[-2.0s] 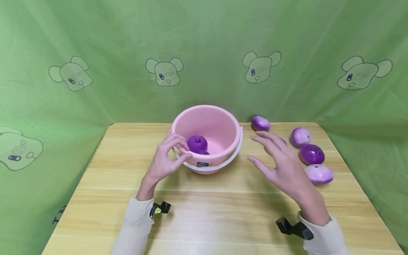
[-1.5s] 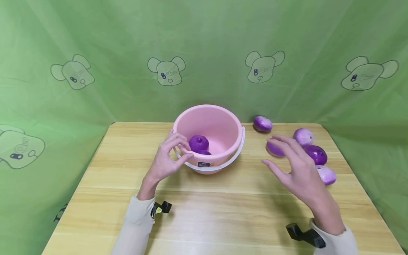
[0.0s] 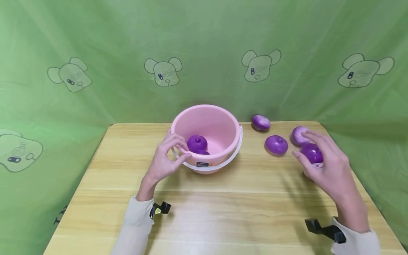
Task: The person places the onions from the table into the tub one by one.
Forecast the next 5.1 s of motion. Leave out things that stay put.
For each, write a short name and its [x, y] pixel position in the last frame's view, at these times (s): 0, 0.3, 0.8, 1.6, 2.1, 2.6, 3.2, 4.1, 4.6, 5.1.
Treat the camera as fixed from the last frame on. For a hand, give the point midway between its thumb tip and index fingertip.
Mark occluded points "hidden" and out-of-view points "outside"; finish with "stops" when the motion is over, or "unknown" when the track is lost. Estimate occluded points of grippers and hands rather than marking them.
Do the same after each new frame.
pale purple and white onion: [316, 169] [316, 169] [316, 169] [316, 169] [316, 169] [318, 168] [320, 168] [337, 168] [341, 153] [339, 140]
right hand: [308, 144] [312, 139] [320, 132] [323, 152] [324, 156] [321, 163] [320, 166] [320, 168] [320, 155] [319, 145]

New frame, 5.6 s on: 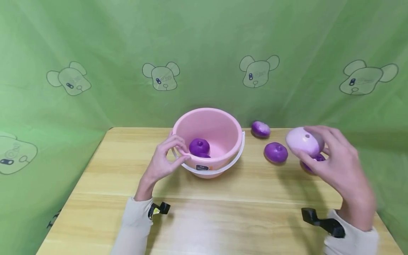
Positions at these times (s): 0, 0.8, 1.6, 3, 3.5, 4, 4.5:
pale purple and white onion: [303, 142] [289, 133] [271, 129] [242, 129] [229, 132] [222, 134] [218, 135]
right hand: [308, 142] [294, 134] [276, 131] [249, 133] [238, 134] [231, 136] [227, 138]

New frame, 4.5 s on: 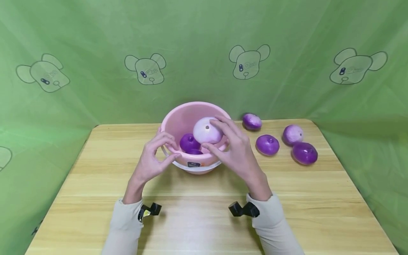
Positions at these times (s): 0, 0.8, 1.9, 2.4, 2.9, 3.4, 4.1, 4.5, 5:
pale purple and white onion: [208, 131] [210, 145] stops
right hand: [217, 134] [219, 133] [250, 122] [266, 119] [275, 119] [280, 120] [290, 121] [292, 122] [292, 126]

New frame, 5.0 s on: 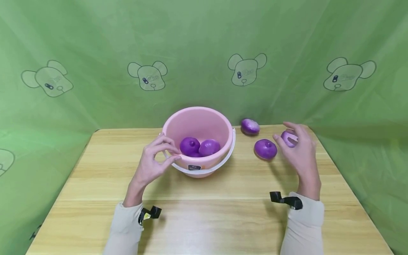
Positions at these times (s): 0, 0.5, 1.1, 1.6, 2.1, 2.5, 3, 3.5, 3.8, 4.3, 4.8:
purple onion with pale underside: [265, 149] [265, 149] [265, 149] [265, 149] [265, 148] [265, 148] [265, 148] [266, 148] [267, 146] [272, 141] [278, 136]
right hand: [288, 129] [284, 133] [278, 138] [274, 142] [272, 145] [270, 146] [271, 146] [272, 146] [274, 144] [278, 138] [284, 134]

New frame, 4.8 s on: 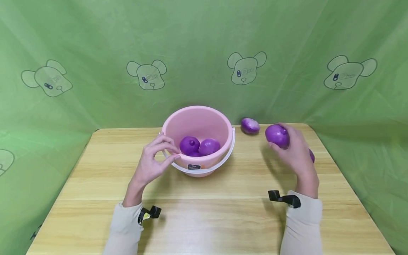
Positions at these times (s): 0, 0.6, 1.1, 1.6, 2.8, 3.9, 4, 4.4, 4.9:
purple onion with pale underside: [277, 135] [283, 133] [286, 130] [287, 128] [268, 126] [251, 126] [250, 126] [243, 127] [234, 129]
right hand: [284, 133] [289, 129] [292, 127] [293, 127] [273, 126] [256, 127] [254, 128] [251, 129] [243, 131]

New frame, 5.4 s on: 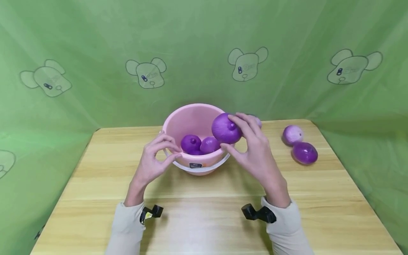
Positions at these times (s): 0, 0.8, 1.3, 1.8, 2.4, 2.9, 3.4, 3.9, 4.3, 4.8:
purple onion with pale underside: [227, 128] [210, 133] [205, 131] [208, 148] stops
right hand: [234, 132] [219, 137] [214, 134] [217, 134] [227, 133] [249, 125] [269, 120] [286, 119] [295, 119] [305, 120]

